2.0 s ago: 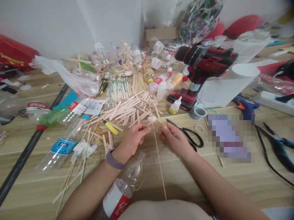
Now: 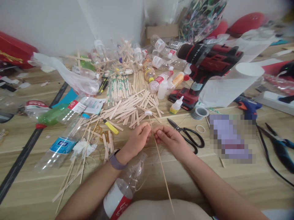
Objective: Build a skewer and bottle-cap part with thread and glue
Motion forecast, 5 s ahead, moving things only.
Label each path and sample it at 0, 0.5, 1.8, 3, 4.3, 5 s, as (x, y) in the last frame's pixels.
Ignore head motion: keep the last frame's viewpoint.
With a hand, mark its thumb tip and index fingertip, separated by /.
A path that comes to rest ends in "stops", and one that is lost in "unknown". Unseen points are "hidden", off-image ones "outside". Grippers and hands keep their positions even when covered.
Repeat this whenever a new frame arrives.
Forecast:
left hand: (150, 126)/(147, 134) (147, 124)/(147, 129) (153, 130)/(154, 132) (154, 130)/(156, 135) (154, 131)/(157, 134) (154, 133)/(157, 134)
right hand: (156, 130)/(154, 135) (154, 136)/(155, 130) (154, 131)/(155, 128) (155, 137)/(151, 133) (154, 133)/(155, 134) (155, 133)/(157, 131)

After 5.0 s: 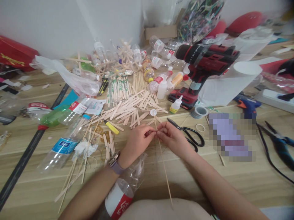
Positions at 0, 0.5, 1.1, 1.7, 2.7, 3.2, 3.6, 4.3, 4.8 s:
left hand: (154, 133)/(157, 134) (153, 133)/(156, 135) (150, 130)/(152, 134) (150, 131)/(152, 134) (151, 132)/(154, 134) (151, 133)/(153, 136) (152, 133)/(154, 135) (150, 128)/(150, 131) (149, 125)/(152, 132)
right hand: (155, 132)/(157, 131) (156, 132)/(157, 130) (156, 134)/(158, 134) (156, 133)/(157, 132) (158, 133)/(156, 136) (157, 133)/(157, 136) (159, 132)/(156, 131) (165, 131)/(165, 131) (165, 126)/(167, 129)

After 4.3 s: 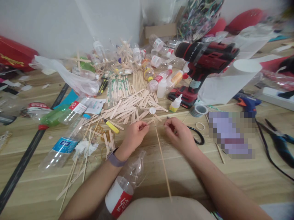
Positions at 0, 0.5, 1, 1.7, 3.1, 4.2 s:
wooden skewer with white bottle cap: (162, 155) (166, 161) (156, 164) (154, 162) (162, 158) (158, 156)
thin thread: (157, 126) (157, 127) (156, 132) (153, 131) (155, 128) (155, 128)
left hand: (150, 127)/(150, 130) (149, 124)/(152, 131) (153, 129)/(149, 136) (151, 125)/(147, 133) (153, 128)/(155, 130) (154, 129)/(155, 132)
right hand: (164, 129)/(165, 130) (165, 125)/(167, 127) (158, 136)/(161, 137) (155, 131)/(156, 132) (160, 129)/(157, 130) (158, 130)/(154, 127)

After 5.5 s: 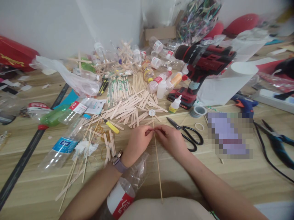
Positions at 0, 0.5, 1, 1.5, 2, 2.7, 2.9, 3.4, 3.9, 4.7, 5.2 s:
right hand: (157, 131)/(153, 131) (157, 131)/(154, 134) (157, 131)/(156, 136) (154, 133)/(150, 133) (158, 132)/(156, 134) (156, 131)/(154, 133) (156, 131)/(155, 135) (156, 130)/(157, 133) (156, 132)/(155, 134) (154, 131)/(152, 130) (155, 131)/(154, 134)

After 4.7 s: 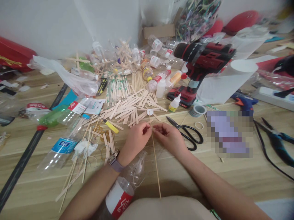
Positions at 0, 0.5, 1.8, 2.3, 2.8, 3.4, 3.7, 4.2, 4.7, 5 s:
left hand: (150, 129)/(152, 132) (150, 129)/(153, 131) (148, 130)/(150, 130) (149, 130)/(151, 131) (147, 130)/(150, 131) (146, 131)/(148, 132) (146, 131)/(148, 133) (148, 133)/(149, 136) (148, 131)/(147, 135) (148, 130)/(145, 134)
right hand: (154, 131)/(152, 130) (154, 130)/(154, 134) (154, 129)/(152, 132) (154, 129)/(152, 132) (153, 131)/(148, 130) (152, 132)/(147, 131) (154, 131)/(152, 130) (154, 131)/(151, 132) (153, 132)/(152, 133) (153, 131)/(155, 136)

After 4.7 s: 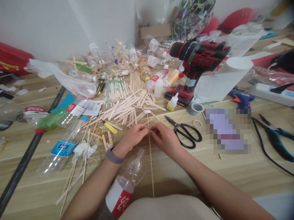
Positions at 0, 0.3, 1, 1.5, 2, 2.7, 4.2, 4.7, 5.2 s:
wooden skewer with white bottle cap: (151, 155) (150, 155) (148, 151) (154, 160) (149, 164) (150, 165) (153, 162) (149, 157) (141, 149)
left hand: (147, 131)/(146, 135) (146, 130)/(143, 134) (142, 126)/(138, 128) (144, 122)/(142, 128) (151, 129)/(146, 135) (152, 134)/(147, 138) (154, 131)/(150, 138) (153, 124)/(149, 129) (156, 129)/(154, 132)
right hand: (152, 132)/(150, 132) (152, 130)/(154, 136) (156, 128)/(158, 132) (155, 124)/(156, 128) (151, 129)/(155, 134) (151, 135)/(154, 137) (155, 129)/(156, 135) (153, 132)/(157, 136) (151, 134)/(151, 137)

